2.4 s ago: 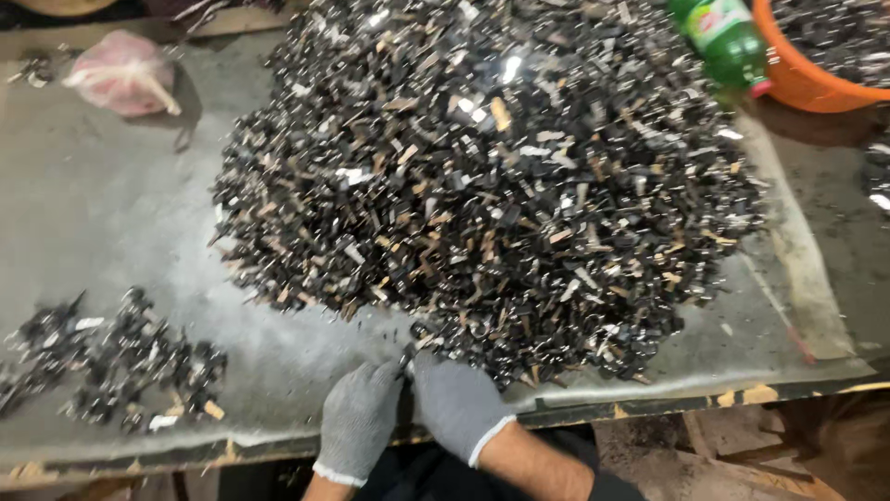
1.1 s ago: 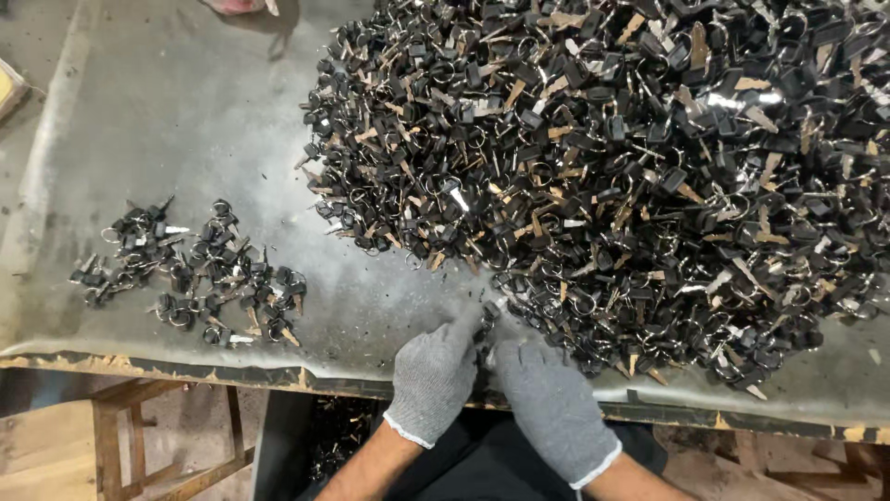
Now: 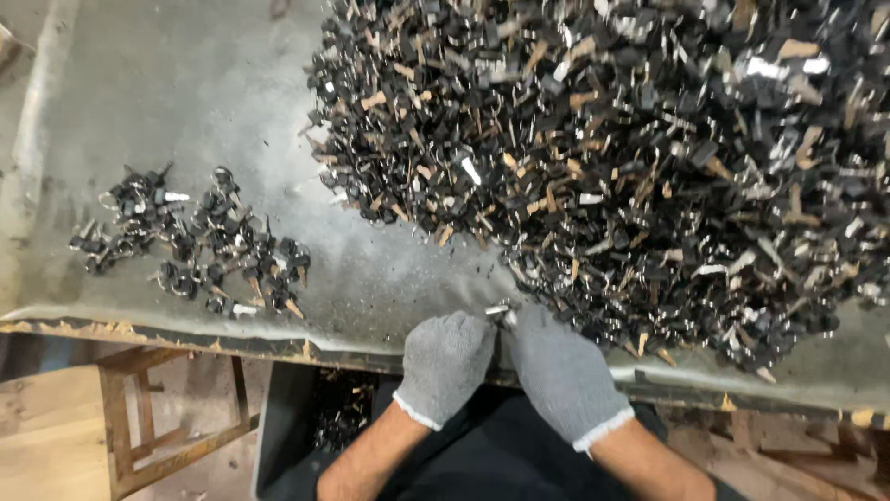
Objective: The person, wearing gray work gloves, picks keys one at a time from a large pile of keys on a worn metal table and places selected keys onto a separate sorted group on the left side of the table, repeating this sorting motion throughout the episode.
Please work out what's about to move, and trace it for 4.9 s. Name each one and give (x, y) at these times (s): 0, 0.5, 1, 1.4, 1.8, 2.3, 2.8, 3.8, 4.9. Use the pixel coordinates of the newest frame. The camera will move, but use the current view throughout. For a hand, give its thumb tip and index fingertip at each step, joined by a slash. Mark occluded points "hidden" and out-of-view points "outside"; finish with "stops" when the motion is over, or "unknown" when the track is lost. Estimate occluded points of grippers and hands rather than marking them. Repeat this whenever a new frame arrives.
black-headed keys on a ring: (498, 313) (502, 313) (502, 307) (496, 310) (496, 284) (498, 293) (500, 300) (296, 210) (296, 210)
small silver metal tool: hidden (513, 337) (525, 324) (529, 336) (527, 317) (505, 307) (514, 306) (523, 286) (508, 309)
left hand: (488, 334)/(481, 335) (484, 332)/(479, 335) (479, 339)/(477, 335) (469, 332)/(454, 306) (493, 307)/(489, 288) (479, 320)/(483, 308) (481, 326)/(483, 316) (488, 309)/(493, 287) (480, 315)/(479, 305)
right hand: (523, 328)/(539, 316) (535, 357)/(530, 318) (519, 338)/(528, 301) (527, 355)/(541, 307) (527, 334)/(534, 305) (513, 325)/(526, 317) (509, 326)/(524, 316) (528, 318)/(546, 306) (503, 330)/(517, 312)

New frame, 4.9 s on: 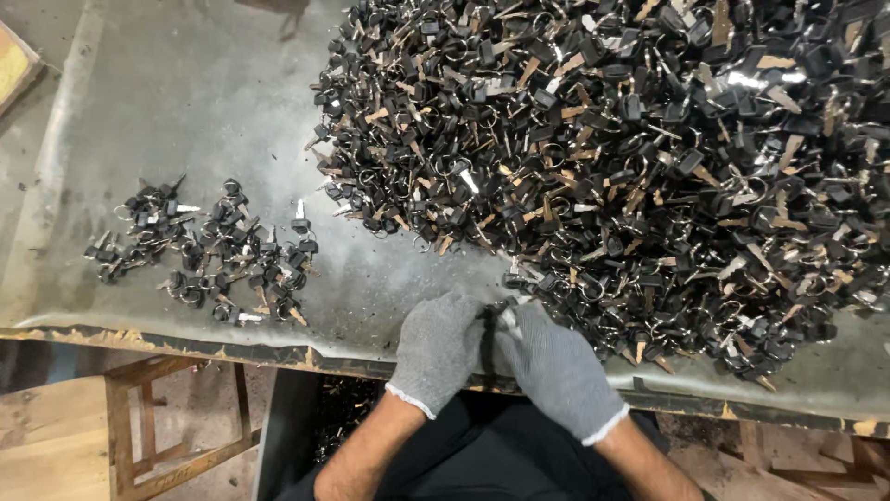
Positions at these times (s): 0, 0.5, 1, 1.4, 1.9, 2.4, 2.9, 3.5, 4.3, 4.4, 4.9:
small silver metal tool: (509, 319) hidden hidden hidden (504, 323) hidden hidden (500, 315) (490, 316) (489, 314) (502, 318)
right hand: (503, 339)/(518, 322) (518, 334)/(521, 321) (523, 322)/(529, 314) (517, 336)/(527, 330) (504, 350)/(520, 331) (514, 355)/(518, 318) (511, 336)/(516, 329) (517, 328)/(528, 317) (496, 340)/(502, 310) (498, 326)/(509, 305) (516, 327)/(525, 316)

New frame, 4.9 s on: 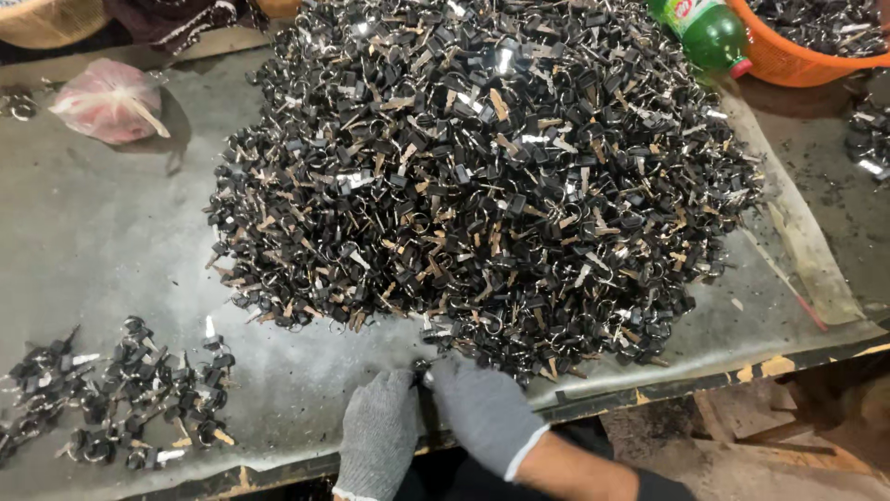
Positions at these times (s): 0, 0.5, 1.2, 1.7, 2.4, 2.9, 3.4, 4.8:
small silver metal tool: (430, 377) (436, 379) (430, 362) (439, 371) (450, 384) (445, 392) (439, 400) (440, 375)
left hand: (409, 394)/(407, 381) (409, 396)/(409, 380) (406, 391)/(408, 363) (416, 400)/(410, 401) (420, 401)/(413, 399) (416, 403)/(411, 399) (414, 413)/(407, 418) (418, 395)/(414, 385)
right hand: (444, 382)/(451, 369) (444, 400)/(441, 366) (423, 385)/(434, 365) (455, 395)/(457, 381) (461, 407)/(459, 358) (458, 395)/(456, 366) (445, 419)/(446, 376) (442, 398)/(442, 370)

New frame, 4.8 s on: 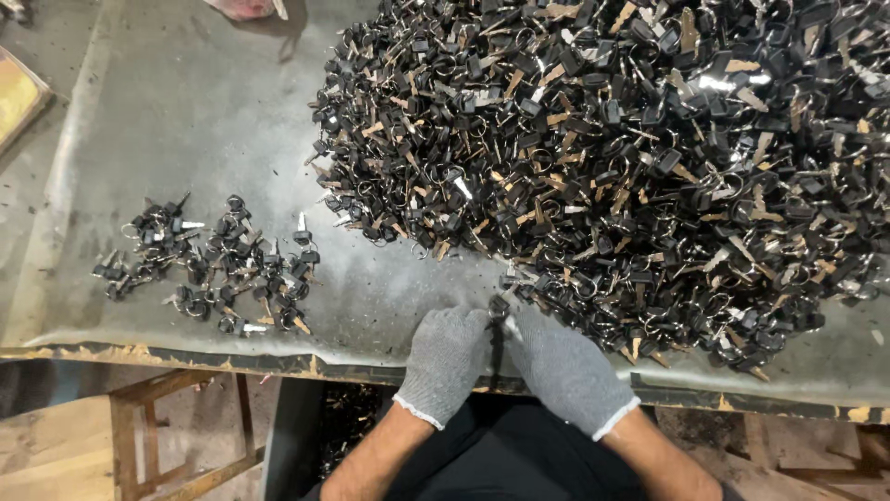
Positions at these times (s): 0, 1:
right hand: (509, 347)/(513, 319) (507, 354)/(522, 337)

